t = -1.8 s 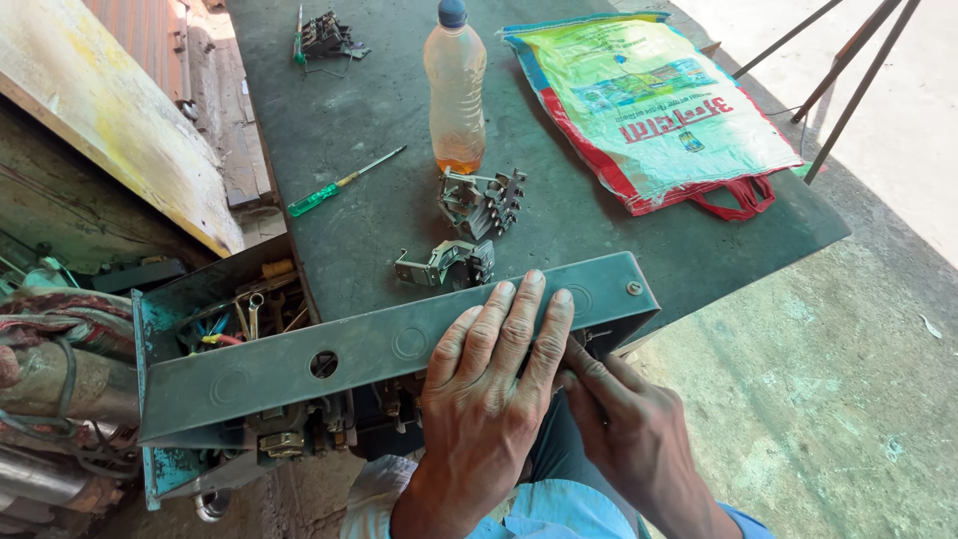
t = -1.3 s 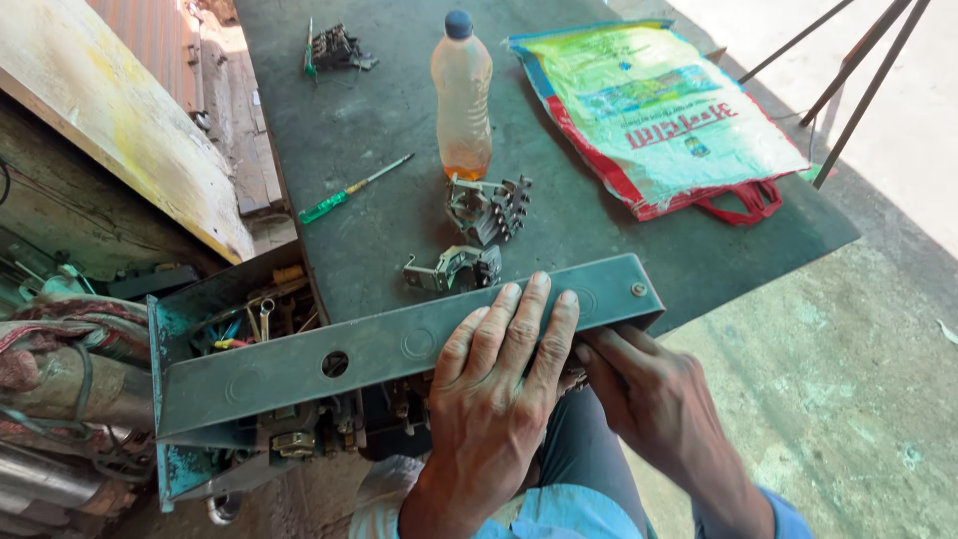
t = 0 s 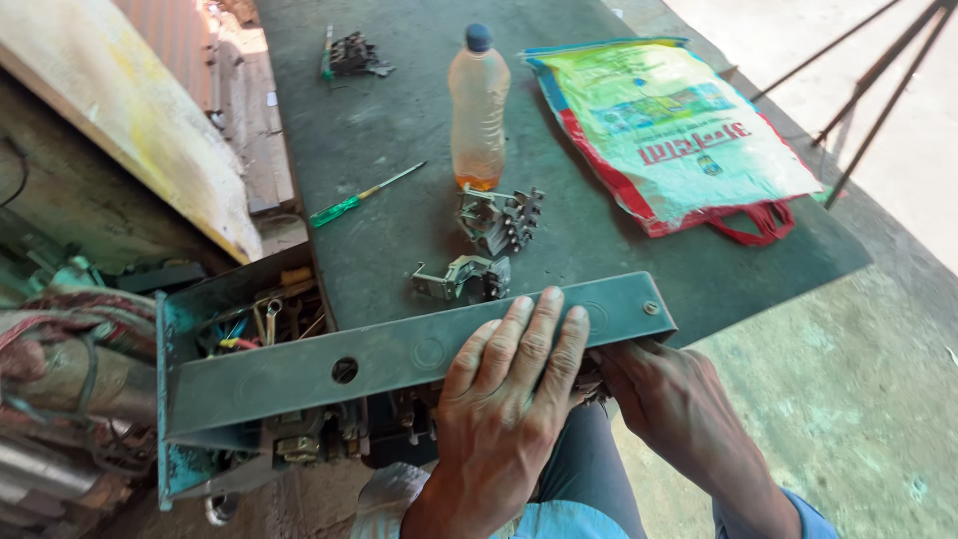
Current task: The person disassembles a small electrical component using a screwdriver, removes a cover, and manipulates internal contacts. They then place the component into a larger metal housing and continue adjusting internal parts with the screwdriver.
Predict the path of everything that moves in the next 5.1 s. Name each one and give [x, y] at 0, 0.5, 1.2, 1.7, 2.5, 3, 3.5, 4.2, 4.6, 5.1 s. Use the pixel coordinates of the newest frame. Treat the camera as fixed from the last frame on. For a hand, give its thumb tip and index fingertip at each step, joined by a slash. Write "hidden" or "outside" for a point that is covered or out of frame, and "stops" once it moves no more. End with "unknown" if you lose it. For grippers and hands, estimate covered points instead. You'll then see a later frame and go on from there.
left hand: [567, 372]/[575, 305] [577, 384]/[571, 310] [560, 368]/[570, 305] [571, 379]/[570, 306] [559, 368]/[568, 306] [562, 372]/[566, 306] [562, 369]/[572, 317] [540, 377]/[555, 321] [547, 369]/[552, 321] [549, 360]/[557, 315]
right hand: [602, 363]/[591, 348] [601, 379]/[580, 366] [600, 366]/[579, 346] [599, 371]/[574, 351] [599, 363]/[580, 349] [593, 374]/[572, 366] [590, 369]/[582, 361] [589, 357]/[576, 343] [585, 356]/[572, 336] [587, 368]/[571, 351]

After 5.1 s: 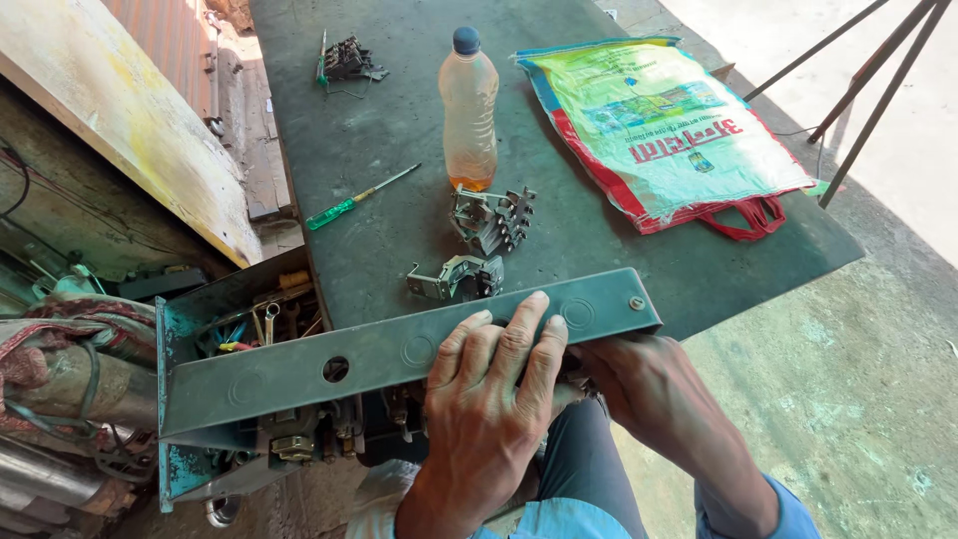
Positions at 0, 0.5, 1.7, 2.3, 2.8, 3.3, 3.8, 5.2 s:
dark slim hand tool: hidden hidden hidden [632, 392] [614, 415] [611, 430] hidden hidden
left hand: [548, 356]/[557, 311] [552, 354]/[557, 316] [545, 360]/[554, 315] [570, 381]/[558, 316] [548, 353]/[559, 309] stops
right hand: [586, 365]/[571, 347] [590, 362]/[575, 346] [592, 369]/[579, 357] [614, 400]/[597, 351] [593, 413]/[577, 359] [579, 398]/[574, 340] [574, 387]/[566, 340] [588, 402]/[583, 346]

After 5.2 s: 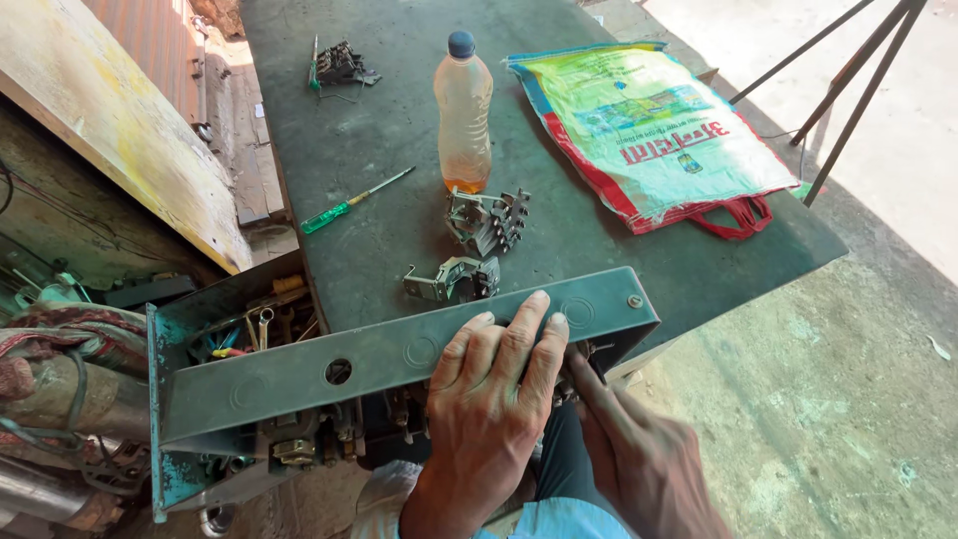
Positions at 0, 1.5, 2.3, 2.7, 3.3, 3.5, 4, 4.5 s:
dark slim hand tool: hidden hidden hidden [605, 406] [623, 411] [613, 422] [629, 439] [608, 422]
right hand: [581, 401]/[575, 346] [594, 408]/[587, 356] [583, 393]/[564, 346] [594, 423]/[577, 366] [612, 420]/[607, 378] [596, 417]/[597, 371] [615, 423]/[612, 379] [594, 414]/[595, 369]

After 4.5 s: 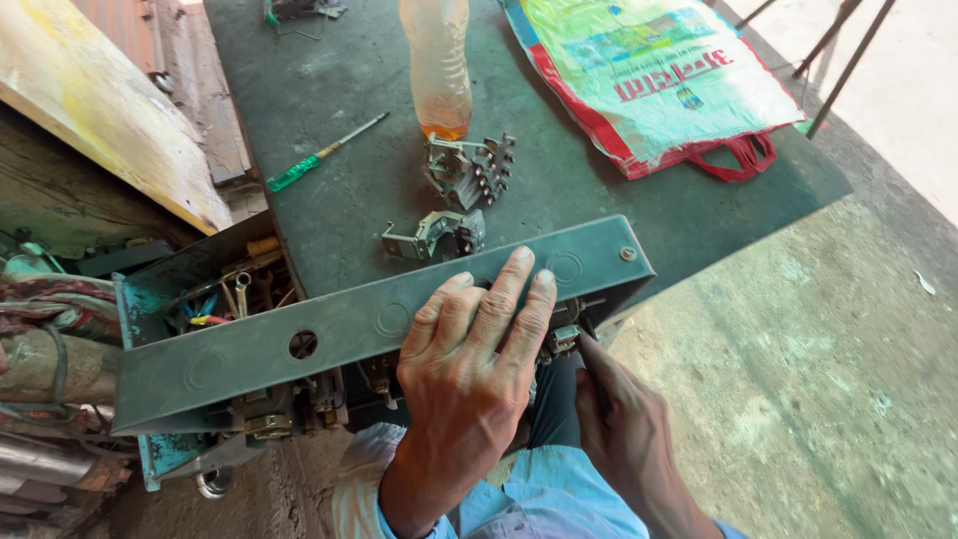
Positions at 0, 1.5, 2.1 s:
large grey metal housing: [389, 332] [375, 341] [366, 342]
dark slim hand tool: [599, 386] [579, 375] hidden
left hand: [532, 315]/[542, 269] [564, 318]/[529, 273] [568, 265]/[546, 225]
right hand: [584, 379]/[585, 332] [573, 383]/[575, 327] [569, 369]/[575, 315]

